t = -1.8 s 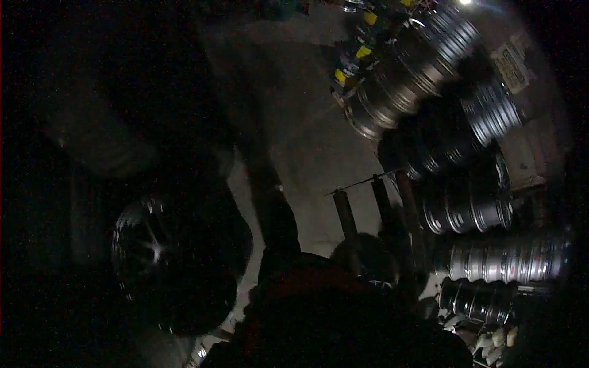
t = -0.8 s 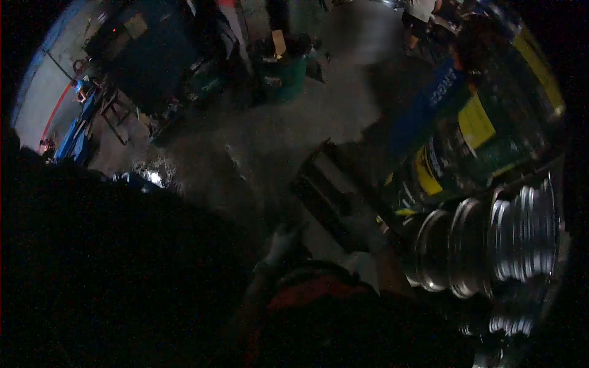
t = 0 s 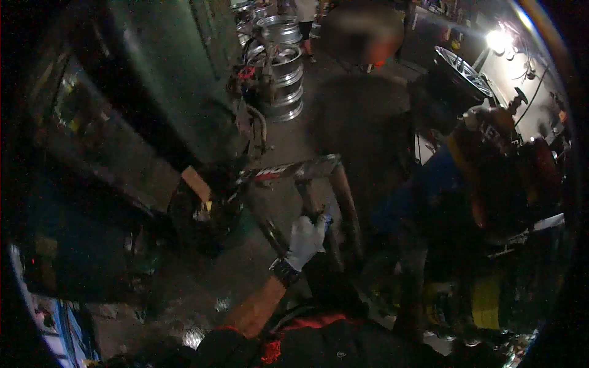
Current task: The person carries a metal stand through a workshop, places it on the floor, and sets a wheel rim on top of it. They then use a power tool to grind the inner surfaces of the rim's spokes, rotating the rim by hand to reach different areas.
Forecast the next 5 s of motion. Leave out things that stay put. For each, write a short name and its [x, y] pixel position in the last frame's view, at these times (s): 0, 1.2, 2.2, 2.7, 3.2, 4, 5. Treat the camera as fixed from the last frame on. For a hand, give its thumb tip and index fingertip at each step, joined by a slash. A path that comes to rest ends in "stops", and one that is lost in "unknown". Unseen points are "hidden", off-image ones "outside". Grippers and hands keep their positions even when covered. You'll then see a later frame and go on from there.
metal roller stand: [299, 213] [339, 30] [326, 8] [303, 6] outside outside [213, 7]
left hand: [319, 224]/[322, 210] [330, 14]/[333, 19] [310, 9]/[311, 11] [292, 11]/[290, 11] [275, 2]/[275, 4] [247, 6]/[248, 6] [214, 11]/[215, 12]
right hand: [390, 236]/[396, 223] [363, 39]/[362, 43] [339, 6]/[339, 8] [315, 2]/[316, 3] outside outside [216, 1]/[214, 2]

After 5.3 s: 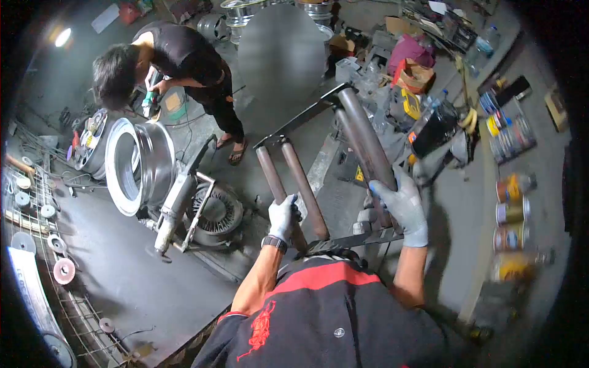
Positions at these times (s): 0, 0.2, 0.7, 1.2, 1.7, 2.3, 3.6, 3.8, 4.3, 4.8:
metal roller stand: [327, 173] [330, 132] [307, 50] [257, 23] [207, 29] [170, 47] [143, 63] [139, 58] [141, 66] [155, 86]
left hand: [294, 192]/[290, 198] [300, 152]/[297, 157] [289, 70]/[287, 74] [246, 45]/[246, 48] [202, 46]/[202, 49] [171, 65]/[171, 68] [141, 62]/[140, 65] [138, 57]/[138, 60] [134, 62]/[134, 65] [149, 104]/[149, 107]
right hand: [373, 182]/[382, 169] [376, 136]/[381, 133] [331, 42]/[336, 43] [271, 9]/[274, 9] [221, 14]/[223, 14] [173, 30]/[174, 32] [157, 55]/[158, 58] [155, 64]/[156, 69] [150, 67]/[152, 68] [153, 74]/[155, 74]

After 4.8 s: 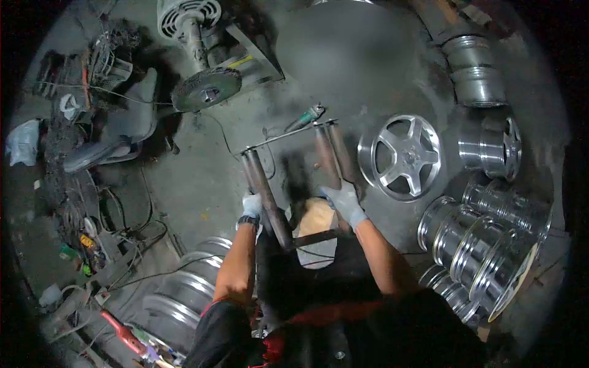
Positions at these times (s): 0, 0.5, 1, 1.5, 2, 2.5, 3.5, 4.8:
metal roller stand: [302, 184] [328, 176] [364, 192] [321, 219] [218, 269] [225, 267] [302, 167] [311, 155]
left hand: [261, 189]/[257, 184] [294, 184]/[293, 182] [277, 311]/[275, 312] [258, 307]/[259, 307] [222, 296]/[224, 296] [222, 300]/[225, 300] [285, 163]/[271, 164] [294, 142]/[285, 143]
right hand: [322, 185]/[325, 186] [322, 203]/[327, 207] [377, 195]/[384, 201] [370, 193]/[377, 197] [331, 224]/[339, 221] [314, 226]/[327, 225] [306, 180]/[305, 180] [328, 149]/[335, 147]

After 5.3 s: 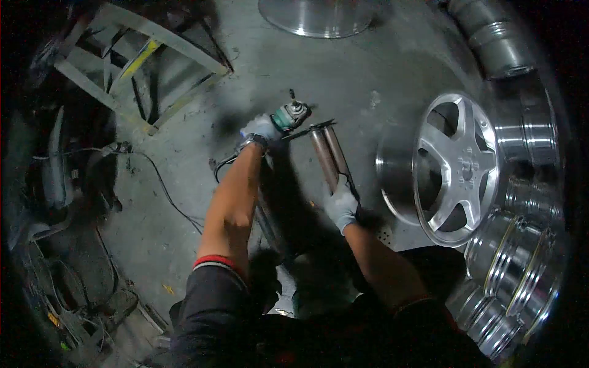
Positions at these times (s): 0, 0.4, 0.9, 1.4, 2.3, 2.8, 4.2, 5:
metal roller stand: [302, 189] [300, 190] [301, 158] [303, 153] stops
green angle grinder: [281, 120] [234, 113] [186, 210] [197, 214] [197, 241] stops
silver five-spoke wheel rim: [442, 169] [442, 169] [442, 169] [442, 169] [442, 169] [442, 169] [431, 156] [434, 155]
left hand: [278, 128]/[267, 117] [237, 126]/[223, 116] [195, 216]/[179, 212] [202, 220]/[188, 213] [236, 359]/[205, 354] outside [421, 115]/[405, 98] [408, 105]/[390, 101]
right hand: [325, 181]/[341, 172] [323, 181]/[338, 175] [334, 155]/[351, 140] [349, 196]/[362, 185] [393, 334]/[406, 329] [383, 360]/[391, 352] [489, 189]/[489, 195] [502, 188]/[503, 185]

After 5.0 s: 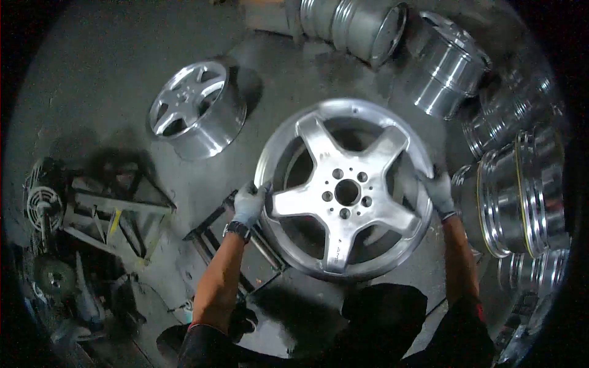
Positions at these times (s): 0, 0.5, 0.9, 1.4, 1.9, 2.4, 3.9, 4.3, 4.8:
silver five-spoke wheel rim: [344, 190] [281, 180] [207, 201] [204, 205] [216, 214] [221, 216] [195, 233] [202, 222] [198, 222]
left hand: [266, 183]/[258, 185] [221, 268]/[220, 264] [221, 285]/[225, 280] [234, 292]/[228, 285] [231, 287]/[224, 283] [238, 291]/[229, 284] [139, 343]/[132, 332] [154, 332]/[145, 329] [165, 327]/[159, 324]
right hand: [417, 171]/[421, 165] [358, 181]/[370, 153] [192, 291]/[163, 299] [189, 269]/[166, 275] [208, 270]/[186, 270] [234, 280]/[214, 272] [286, 238]/[280, 215] [301, 221]/[296, 204] [275, 235]/[272, 212]

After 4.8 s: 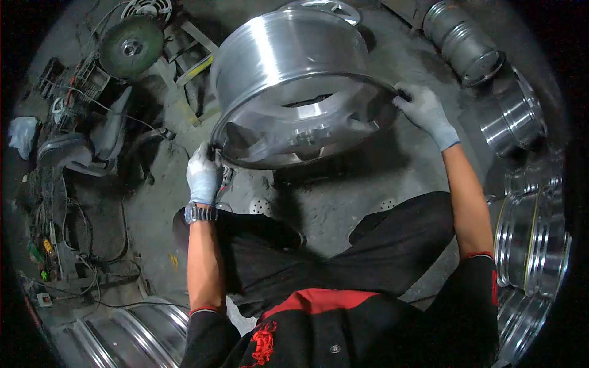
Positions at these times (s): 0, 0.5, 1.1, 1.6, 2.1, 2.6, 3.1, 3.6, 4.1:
left hand: [216, 150]/[212, 144] [215, 149]/[214, 142] [214, 146]/[211, 141] [211, 149]/[210, 143] [211, 148]/[209, 142] [210, 144]/[208, 139] [208, 139]/[206, 137] [204, 141]/[200, 139] [204, 191]/[197, 190]
right hand: [396, 98]/[397, 87] [399, 97]/[397, 84] [402, 109]/[397, 97] [399, 95]/[399, 83] [398, 98]/[398, 87] [402, 99]/[400, 88] [400, 99]/[399, 89] [402, 103]/[400, 93] [406, 142]/[409, 130]

